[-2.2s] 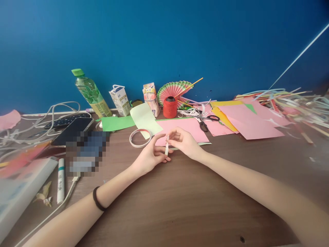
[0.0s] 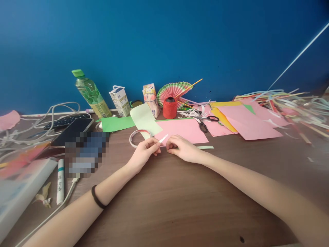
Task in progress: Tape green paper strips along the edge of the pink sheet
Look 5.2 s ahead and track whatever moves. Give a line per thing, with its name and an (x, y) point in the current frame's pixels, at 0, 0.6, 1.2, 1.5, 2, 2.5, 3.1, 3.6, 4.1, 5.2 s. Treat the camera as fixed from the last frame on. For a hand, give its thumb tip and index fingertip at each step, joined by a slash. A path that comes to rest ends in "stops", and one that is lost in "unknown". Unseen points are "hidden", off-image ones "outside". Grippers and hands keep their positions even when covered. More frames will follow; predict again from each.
pale green paper strip: (202, 148) (166, 147) (166, 149) (166, 149) (166, 149) (166, 149) (167, 150) (167, 150) (167, 150) (187, 158)
short piece of white tape: (163, 139) (171, 151) stops
left hand: (145, 143)/(143, 147) (145, 148)/(147, 152) (146, 149)/(146, 156) (145, 149)/(147, 155) (145, 150)/(148, 155) (145, 149)/(146, 155) (144, 149)/(146, 156) (144, 149)/(146, 155) (144, 150)/(145, 154) (144, 149)/(145, 152)
right hand: (152, 150)/(152, 150) (152, 146)/(146, 144) (150, 149)/(150, 147) stops

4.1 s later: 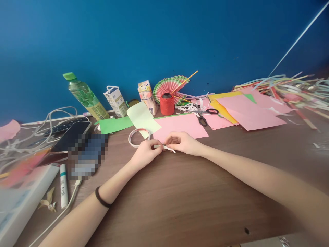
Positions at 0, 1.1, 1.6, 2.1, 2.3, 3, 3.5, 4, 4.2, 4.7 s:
pale green paper strip: (167, 146) (187, 152) (188, 152) (189, 154) (190, 156) (186, 157) (185, 151) (185, 149) (165, 148) (175, 144)
short piece of white tape: (169, 148) (168, 148) (169, 148) (170, 149) (171, 150) (167, 149) (167, 147) (167, 146) (164, 148) (161, 144)
left hand: (143, 147)/(145, 152) (144, 147)/(145, 149) (143, 148)/(145, 150) (145, 149)/(147, 150) (145, 149)/(147, 151) (145, 147)/(145, 150) (143, 146)/(143, 149) (143, 146)/(144, 149) (143, 148)/(144, 150) (136, 137)/(138, 142)
right hand: (150, 146)/(148, 144) (151, 147)/(149, 144) (153, 146)/(150, 144) (149, 147)/(149, 145) (148, 148)/(148, 145) (152, 151)/(150, 147) (159, 150)/(154, 145) (153, 145)/(151, 149) (151, 148)/(154, 152) (158, 144)/(158, 147)

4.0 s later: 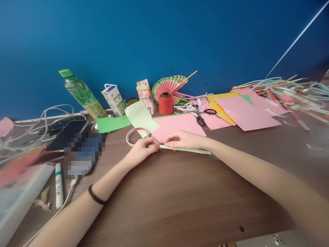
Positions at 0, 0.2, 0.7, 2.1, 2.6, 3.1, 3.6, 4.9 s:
pale green paper strip: (182, 149) (163, 148) (173, 144) (164, 149) (164, 149) (164, 149) (164, 149) (167, 147)
roll of white double-sided tape: (137, 137) (137, 137) (137, 137) (156, 133) (153, 136) (153, 138) (144, 134) (133, 136)
left hand: (141, 146)/(142, 149) (141, 148)/(142, 150) (134, 137)/(136, 141) (140, 146)/(143, 143) (136, 144)/(141, 144) (134, 140)/(138, 145) (123, 134)/(128, 141) (149, 157)/(152, 152)
right hand: (151, 145)/(149, 149) (149, 148)/(152, 152) (156, 144)/(156, 147) (151, 129)/(147, 125) (148, 133)/(150, 134) (147, 136)/(147, 139) (149, 135)/(151, 137) (158, 139)/(161, 142)

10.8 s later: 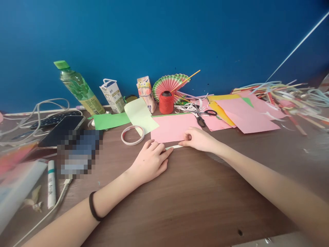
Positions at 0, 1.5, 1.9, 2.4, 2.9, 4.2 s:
pale green paper strip: (168, 148) (140, 150) stops
roll of white double-sided tape: (133, 135) (146, 133) (158, 140) (157, 139) (156, 140) (156, 144)
left hand: (150, 157)/(156, 149) (136, 140)/(134, 139) (147, 156)/(147, 147) (145, 150)/(149, 139) (145, 149)/(147, 145) (143, 149)/(147, 152)
right hand: (162, 143)/(170, 142) (165, 134)/(158, 130) (158, 147)/(150, 133) (159, 148)/(150, 133) (159, 150)/(150, 144) (154, 149)/(151, 151)

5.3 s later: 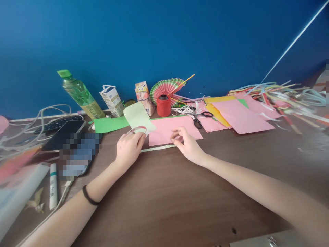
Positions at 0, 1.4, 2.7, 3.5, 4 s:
pale green paper strip: (150, 149) (143, 175) (133, 177) (164, 152) (165, 151)
left hand: (126, 136)/(126, 139) (146, 148)/(148, 151) (147, 152)/(151, 155) (149, 152)/(151, 158) (148, 151)/(148, 159)
right hand: (156, 140)/(154, 134) (152, 143)/(152, 144) (151, 148)/(152, 148) (151, 150)/(153, 151) (155, 141)/(152, 144)

